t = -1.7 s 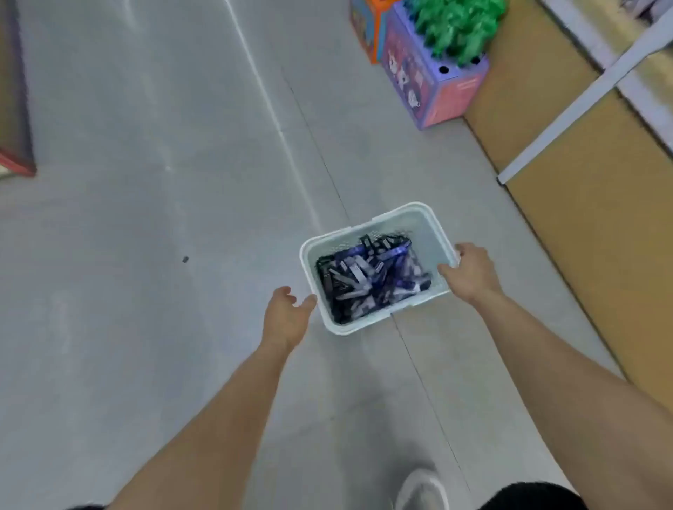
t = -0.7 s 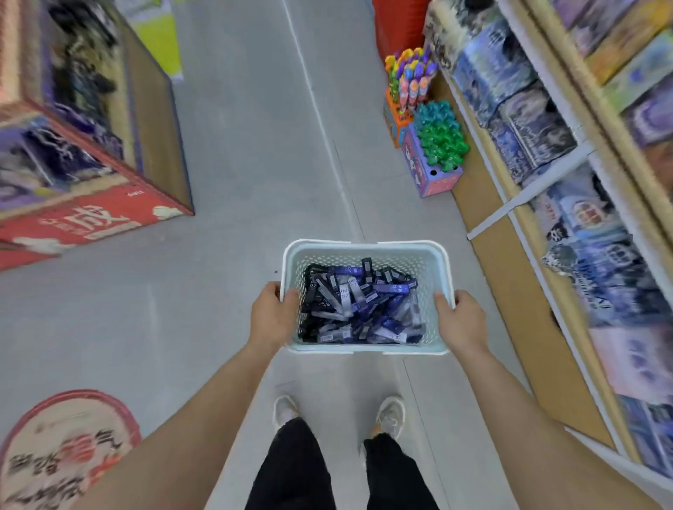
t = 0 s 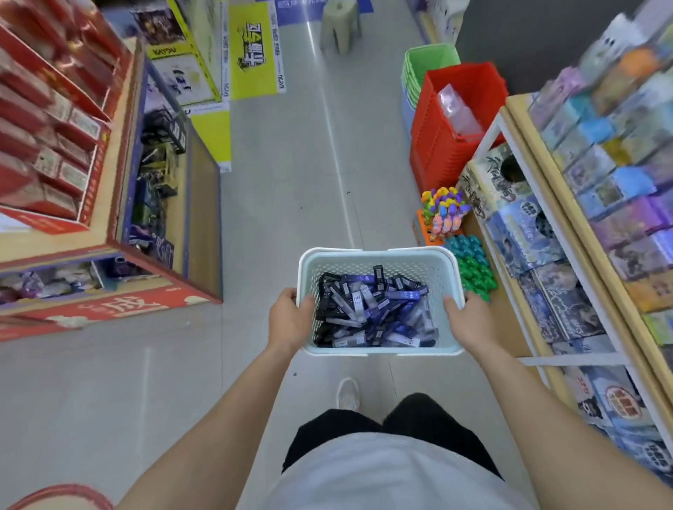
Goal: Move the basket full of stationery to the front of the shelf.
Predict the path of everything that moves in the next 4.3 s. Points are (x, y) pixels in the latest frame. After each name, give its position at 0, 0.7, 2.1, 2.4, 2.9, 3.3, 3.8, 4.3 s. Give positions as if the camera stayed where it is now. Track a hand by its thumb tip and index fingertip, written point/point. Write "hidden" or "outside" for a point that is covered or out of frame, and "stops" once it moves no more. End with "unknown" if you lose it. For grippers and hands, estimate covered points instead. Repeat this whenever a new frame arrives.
pale green plastic basket: (380, 301) (354, 81) outside outside outside outside outside outside
left hand: (308, 295)/(306, 298) (301, 90)/(301, 99) outside outside outside outside outside outside
right hand: (447, 296)/(452, 302) (401, 79)/(404, 88) outside outside outside outside outside outside

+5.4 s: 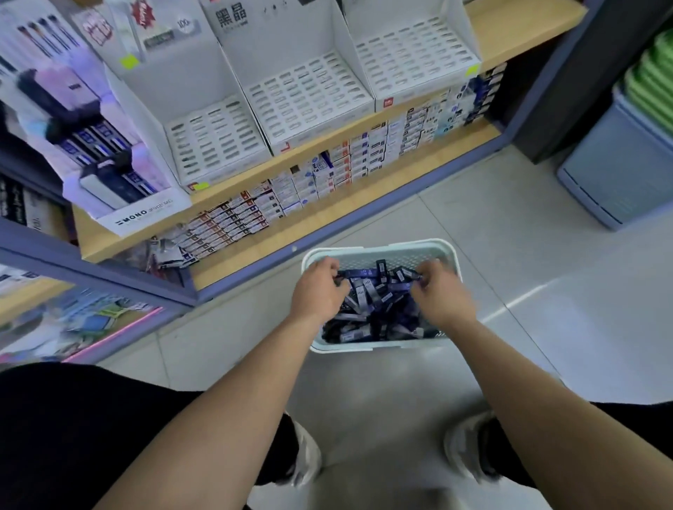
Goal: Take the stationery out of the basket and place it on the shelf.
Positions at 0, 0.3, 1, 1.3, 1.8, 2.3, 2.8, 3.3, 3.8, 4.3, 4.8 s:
bunch of pencil lead cases: hidden hidden hidden hidden (373, 293) (373, 300) (368, 293) (367, 291) (365, 293) (361, 287) (352, 251)
black pencil lead case: hidden hidden hidden hidden hidden hidden hidden (393, 292) (385, 290) (384, 279) (398, 235)
left hand: (346, 280)/(337, 265) (360, 285)/(347, 265) (374, 286)/(372, 279) (375, 282)/(367, 278) (380, 296)/(367, 276) (382, 307)/(364, 283) (376, 292)/(367, 288) (382, 288)/(372, 285) (381, 296)/(368, 283) (374, 289)/(365, 276) (375, 255)/(363, 234)
right hand: (416, 282)/(422, 271) (388, 288)/(407, 265) (385, 291)/(393, 288) (390, 293)/(394, 293) (386, 304)/(390, 298) (381, 305)/(388, 297) (384, 298)/(383, 292) (379, 296)/(381, 290) (377, 302)/(380, 292) (394, 285)/(384, 282) (400, 235)/(393, 224)

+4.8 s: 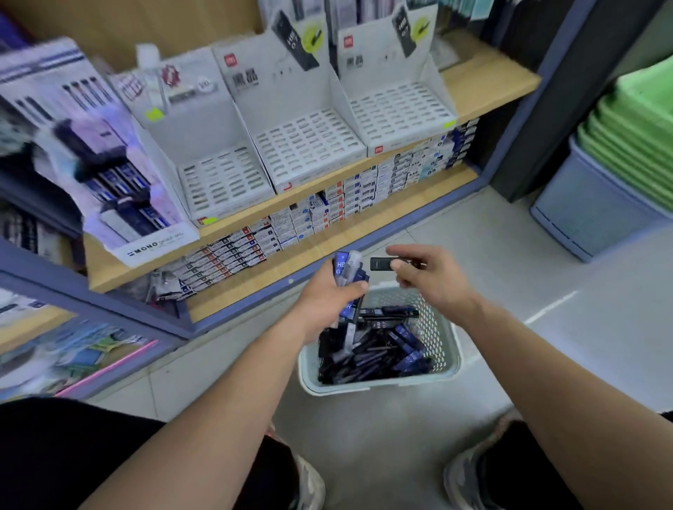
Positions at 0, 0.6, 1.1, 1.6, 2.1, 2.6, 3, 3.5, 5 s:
bunch of pencil lead cases: (349, 279) (312, 179) (306, 144) (301, 132) (289, 132) (288, 130) (287, 125) (290, 124) (298, 133)
black pencil lead case: (391, 264) (377, 176) (359, 130) (359, 80) (352, 85) (350, 90) (347, 77) stops
black pencil lead case: hidden hidden hidden hidden hidden hidden (305, 151) (326, 131) (359, 81)
left hand: (371, 282)/(359, 263) (341, 185)/(322, 160) (331, 141)/(313, 124) (317, 126)/(304, 113) (307, 125)/(293, 113) (306, 125)/(292, 112) (309, 120)/(295, 109) (315, 121)/(304, 108) (320, 132)/(308, 125)
right hand: (393, 264)/(386, 254) (386, 171)/(365, 158) (368, 112)/(361, 98) (369, 72)/(365, 63) (361, 77)/(354, 73) (359, 78)/(351, 76) (329, 108)/(324, 98) (325, 133)/(311, 118) (371, 72)/(368, 65)

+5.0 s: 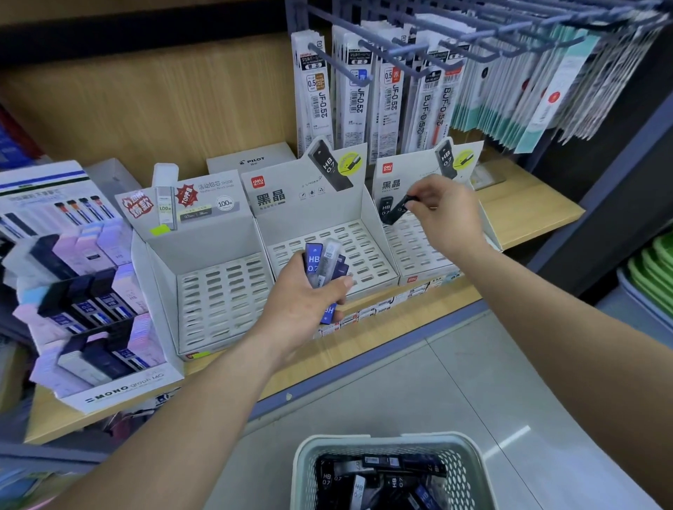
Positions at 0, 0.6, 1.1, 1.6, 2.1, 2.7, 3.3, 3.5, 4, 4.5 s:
bunch of pencil lead cases: (325, 271) (319, 270) (327, 270) (329, 271) (314, 259) (327, 267) (331, 266) (330, 265) (330, 265) (342, 267)
blue pencil lead case: hidden hidden (336, 296) (358, 279) (355, 293) (418, 233) (402, 205) stops
blue pencil lead case: hidden hidden hidden hidden hidden (342, 270) (346, 268) (345, 268) (346, 267) (370, 268)
left hand: (352, 275)/(338, 261) (347, 275)/(333, 261) (354, 277)/(343, 265) (359, 277)/(347, 264) (343, 263)/(330, 251) (351, 278)/(336, 265) (354, 278)/(340, 262) (353, 278)/(340, 262) (354, 277)/(343, 263) (368, 279)/(356, 263)
right hand: (411, 202)/(409, 196) (400, 205)/(392, 201) (363, 247)/(358, 251) (375, 255)/(357, 248) (363, 296)/(360, 279) (424, 222)/(419, 209) (416, 195)/(408, 191) (413, 195)/(406, 192) (397, 220)/(390, 218) (379, 262)/(368, 251)

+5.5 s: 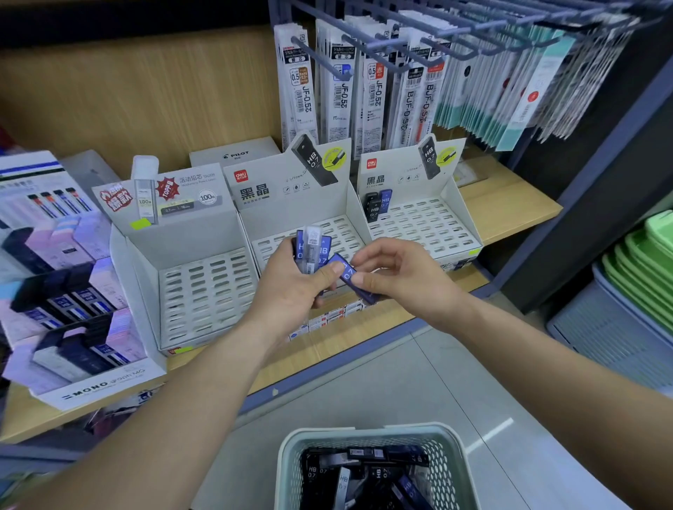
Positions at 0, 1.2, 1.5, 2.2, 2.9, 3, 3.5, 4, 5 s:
bunch of pencil lead cases: (311, 252) (311, 261) (312, 261) (319, 263) (320, 269) (318, 268) (319, 269) (334, 274) (332, 270)
blue pencil lead case: (352, 279) (388, 204) stops
blue pencil lead case: (323, 250) (322, 265) (325, 265) (355, 265) (401, 210) (399, 209) (391, 212) stops
clear pencil lead case: hidden hidden hidden (324, 259) (324, 265) (323, 265) (323, 267) (339, 272) (369, 266)
left hand: (341, 262)/(323, 250) (334, 270)/(323, 263) (335, 271)/(324, 263) (346, 280)/(335, 266) (351, 280)/(334, 265) (349, 280)/(333, 267) (348, 277)/(332, 267) (363, 290)/(347, 272) (357, 287)/(344, 275)
right hand: (353, 278)/(354, 261) (401, 190)/(392, 186) (396, 201)/(387, 198) (366, 255)/(364, 247) (413, 199)/(414, 194) (412, 200)/(412, 194) (402, 203)/(394, 201) (363, 245)/(359, 244) (381, 264)/(384, 239)

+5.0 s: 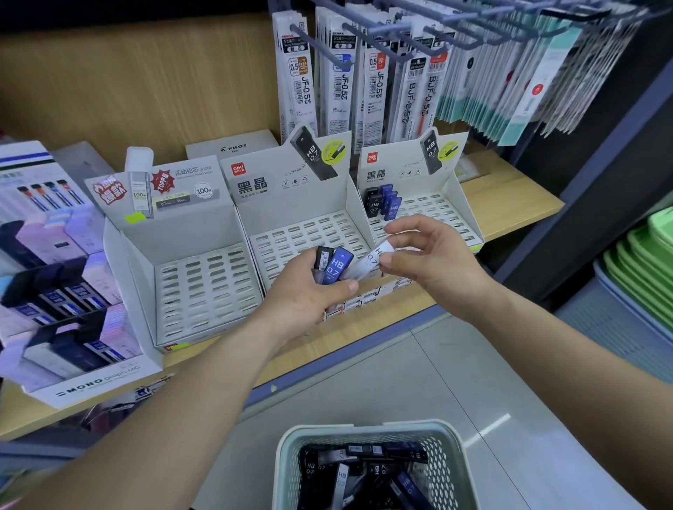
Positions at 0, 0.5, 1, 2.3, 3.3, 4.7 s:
bunch of pencil lead cases: (331, 266) (327, 268) (323, 263) (329, 268) (323, 267) (314, 269)
clear pencil lead case: (369, 262) (397, 247) (410, 185) (398, 191) stops
blue pencil lead case: (336, 265) (330, 267) (326, 261) (345, 269) (401, 212) (396, 215)
black pencil lead case: (323, 260) (318, 266) (315, 260) (330, 264) (325, 263) (357, 269)
left hand: (357, 283)/(344, 271) (350, 276)/(342, 278) (344, 269)/(338, 271) (362, 279)/(350, 273) (338, 272)/(341, 273) (347, 271)/(342, 254)
right hand: (382, 260)/(384, 234) (410, 232)/(408, 221) (423, 178)/(421, 172) (355, 253)/(349, 244) (416, 202)/(409, 199) (371, 272)/(370, 268)

